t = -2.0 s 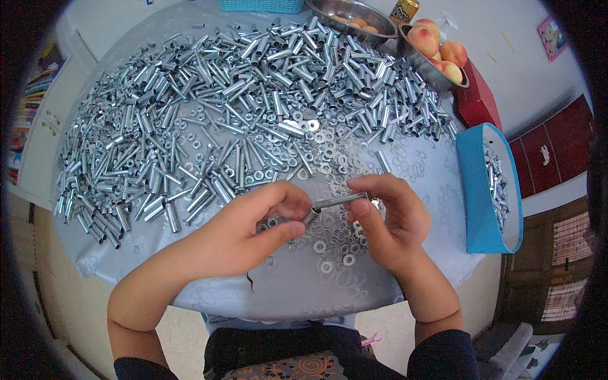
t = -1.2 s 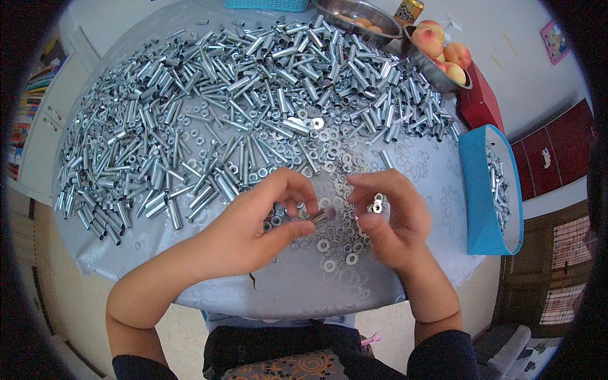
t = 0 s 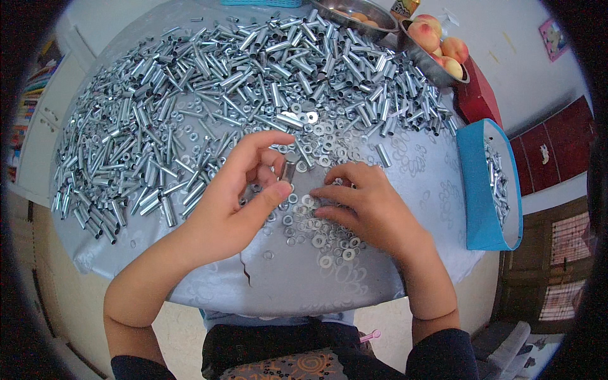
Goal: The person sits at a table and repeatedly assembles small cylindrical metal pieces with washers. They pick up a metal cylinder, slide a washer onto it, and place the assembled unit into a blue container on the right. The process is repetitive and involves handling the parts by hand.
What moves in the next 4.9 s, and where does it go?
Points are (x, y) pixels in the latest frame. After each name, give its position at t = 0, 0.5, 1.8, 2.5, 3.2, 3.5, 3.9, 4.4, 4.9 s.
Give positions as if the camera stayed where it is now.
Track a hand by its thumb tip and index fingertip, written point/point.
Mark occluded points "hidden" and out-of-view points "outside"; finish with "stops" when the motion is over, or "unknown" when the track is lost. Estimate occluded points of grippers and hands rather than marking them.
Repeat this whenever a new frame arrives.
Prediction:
metal sleeve tube: (287, 173) (287, 172) (288, 170) (282, 166) (292, 188) (292, 190) (293, 192) (307, 206) (319, 217)
threaded metal bolt: hidden hidden hidden (282, 161) (294, 191) (294, 192) (295, 194) (305, 205) (317, 216)
flat metal washer: hidden hidden hidden (315, 213) (313, 220) (313, 220) (315, 219) (335, 218) (348, 222)
left hand: (287, 191)/(291, 142) (286, 191)/(287, 142) (288, 190)/(286, 143) (285, 186)/(289, 157) (293, 199)/(299, 178) (297, 204)/(302, 179) (299, 207)/(300, 189) (305, 211)/(293, 214) (302, 212)/(295, 230)
right hand: (329, 210)/(323, 195) (328, 211)/(325, 197) (325, 210)/(326, 197) (323, 218)/(326, 207) (320, 226)/(321, 211) (318, 226)/(319, 211) (320, 226)/(321, 211) (336, 227)/(338, 207) (346, 230)/(347, 212)

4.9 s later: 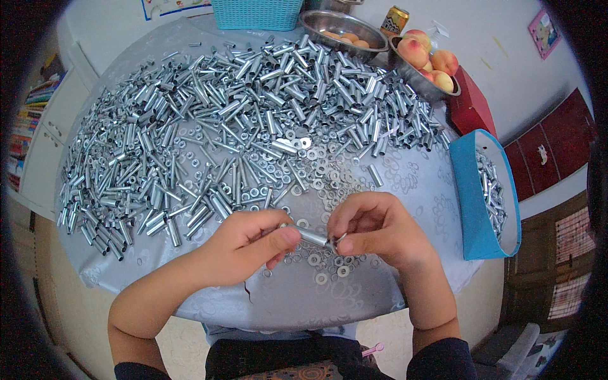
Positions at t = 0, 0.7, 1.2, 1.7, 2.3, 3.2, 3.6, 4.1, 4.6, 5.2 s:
metal sleeve tube: (312, 237) (300, 211) (299, 211) (297, 205) (303, 222) (256, 189) (272, 197) (289, 217) (296, 221) (302, 232)
threaded metal bolt: (310, 236) (304, 212) (302, 211) (303, 206) (304, 222) (265, 187) (280, 195) (295, 217) (301, 221) (306, 232)
flat metal washer: (338, 241) (317, 217) (315, 214) (313, 208) (319, 224) (272, 185) (288, 193) (304, 217) (309, 220) (314, 233)
small hex nut: hidden hidden hidden hidden hidden (287, 251) (294, 246) (314, 220) (319, 221) (323, 232)
left hand: (296, 233)/(291, 249) (280, 203)/(285, 228) (278, 195)/(285, 225) (276, 194)/(285, 227) (283, 204)/(278, 243) (233, 168)/(239, 210) (252, 176)/(256, 213) (274, 198)/(267, 234) (281, 212)/(276, 243) (291, 223)/(283, 250)
right hand: (336, 248)/(337, 232) (332, 226)/(327, 204) (327, 229)/(324, 211) (333, 227)/(331, 214) (325, 232)/(329, 217) (305, 257)/(292, 237) (303, 252)/(295, 240) (318, 232)/(317, 210) (320, 239)/(321, 202) (319, 247)/(319, 222)

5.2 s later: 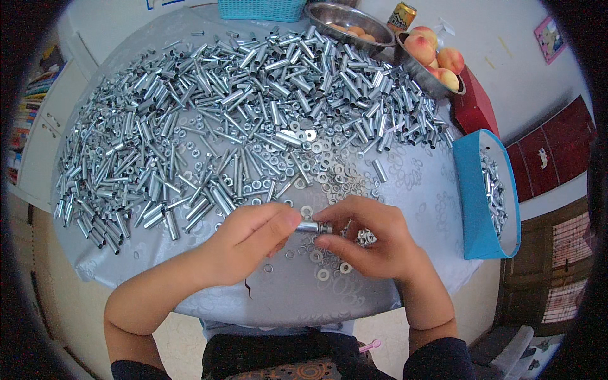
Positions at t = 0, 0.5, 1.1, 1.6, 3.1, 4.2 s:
metal sleeve tube: (306, 227) (309, 232) (313, 236) (315, 242) (309, 242) hidden
threaded metal bolt: (310, 227) (313, 233) (316, 237) (318, 243) (313, 242) hidden
flat metal washer: (318, 228) (322, 233) (325, 239) (327, 245) (330, 243) hidden
small hex nut: (328, 228) (328, 234) (331, 241) (332, 246) (335, 243) hidden
left hand: (295, 218)/(286, 245) (296, 220)/(295, 241) (301, 227)/(300, 242) (303, 234)/(298, 250) (306, 260)/(294, 243) (259, 190)/(247, 142)
right hand: (323, 243)/(323, 217) (322, 256)/(322, 231) (324, 252)/(323, 230) (320, 255)/(317, 230) (319, 259)/(335, 249) (497, 151)/(472, 144)

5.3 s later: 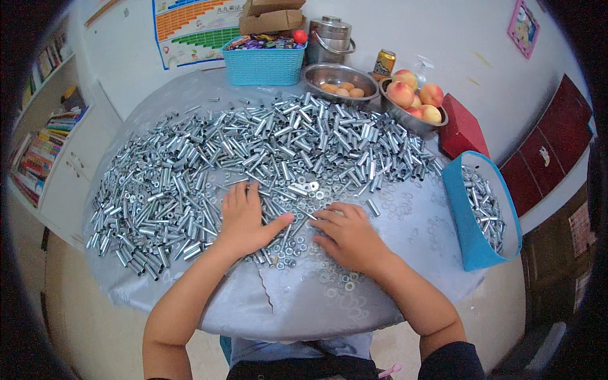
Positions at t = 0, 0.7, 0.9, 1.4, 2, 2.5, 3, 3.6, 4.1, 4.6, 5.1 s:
left hand: (288, 218)/(253, 184) (275, 211)/(274, 197) (271, 215)/(278, 202) (254, 219)/(269, 211) (219, 188)/(223, 179) (265, 197)/(267, 177) (311, 129)/(300, 107) (312, 165)/(296, 140) (315, 221)/(308, 192) (304, 231)/(314, 208) (307, 224)/(313, 209)
right hand: (323, 240)/(317, 223) (339, 228)/(338, 215) (338, 229)/(337, 215) (335, 238)/(332, 226) (336, 237)/(335, 229) (340, 231)/(339, 223) (341, 226)/(342, 220) (339, 232)/(340, 226) (343, 228)/(343, 223) (347, 220)/(348, 210) (351, 222)/(352, 209)

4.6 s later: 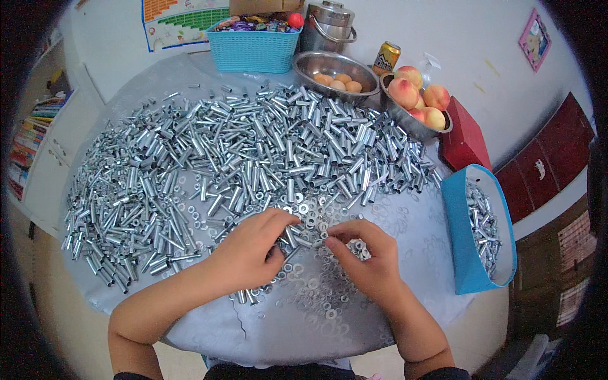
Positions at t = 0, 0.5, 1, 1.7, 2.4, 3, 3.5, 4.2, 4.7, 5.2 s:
metal sleeve tube: hidden (290, 236) (298, 240) (293, 279) (301, 298) (299, 301) (303, 295) (299, 272) stops
threaded metal bolt: hidden (321, 242) (323, 240) (314, 269) (316, 280) (316, 281) (308, 302) (304, 276) stops
left hand: (281, 251)/(294, 225) (284, 244)/(293, 228) (286, 250)/(292, 234) (298, 295)/(295, 280) (306, 306)/(308, 288) (302, 307)/(303, 291) (300, 306)/(306, 283) (281, 263)/(294, 265) (278, 257)/(291, 259) (278, 258)/(291, 261)
right hand: (331, 243)/(334, 232) (336, 247)/(339, 234) (339, 242)/(343, 230) (331, 266)/(337, 253) (327, 268)/(318, 249) (329, 267)/(320, 250) (313, 303)/(293, 277) (334, 259)/(331, 228) (334, 254)/(334, 244) (335, 245)/(332, 226)

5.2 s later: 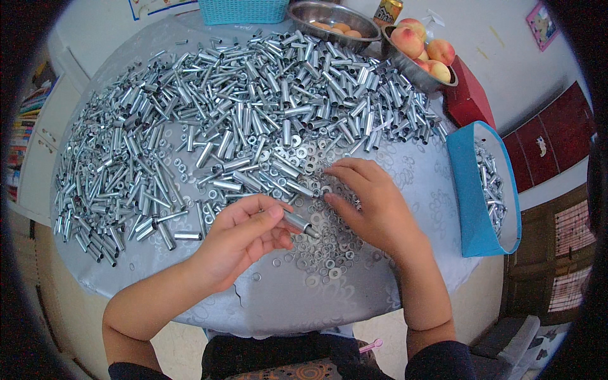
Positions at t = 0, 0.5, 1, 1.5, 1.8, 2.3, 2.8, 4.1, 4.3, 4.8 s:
metal sleeve tube: (296, 221) (297, 220) (295, 215) (295, 214) (289, 203) (290, 204) (292, 206) (296, 233) (285, 224) (282, 217)
threaded metal bolt: (302, 225) (302, 223) (301, 218) (302, 216) (296, 205) (297, 206) (297, 208) (300, 233) (296, 221) (292, 213)
flat metal washer: hidden hidden hidden (325, 181) (322, 196) (318, 205) (310, 209) (305, 233) (294, 222) (291, 214)
left hand: (274, 208)/(289, 212) (273, 204)/(289, 209) (272, 204)/(287, 207) (271, 203)/(286, 206) (265, 199)/(279, 199) (266, 199)/(278, 198) (269, 202)/(278, 201) (288, 225)/(288, 252) (275, 209)/(275, 244) (269, 200)/(271, 235)
right hand: (338, 194)/(334, 172) (334, 187)/(330, 178) (339, 187)/(336, 171) (336, 187)/(334, 179) (330, 195)/(330, 190) (327, 208)/(323, 201) (322, 216)/(319, 201) (320, 236)/(315, 222) (350, 194)/(346, 186) (334, 209)/(332, 193)

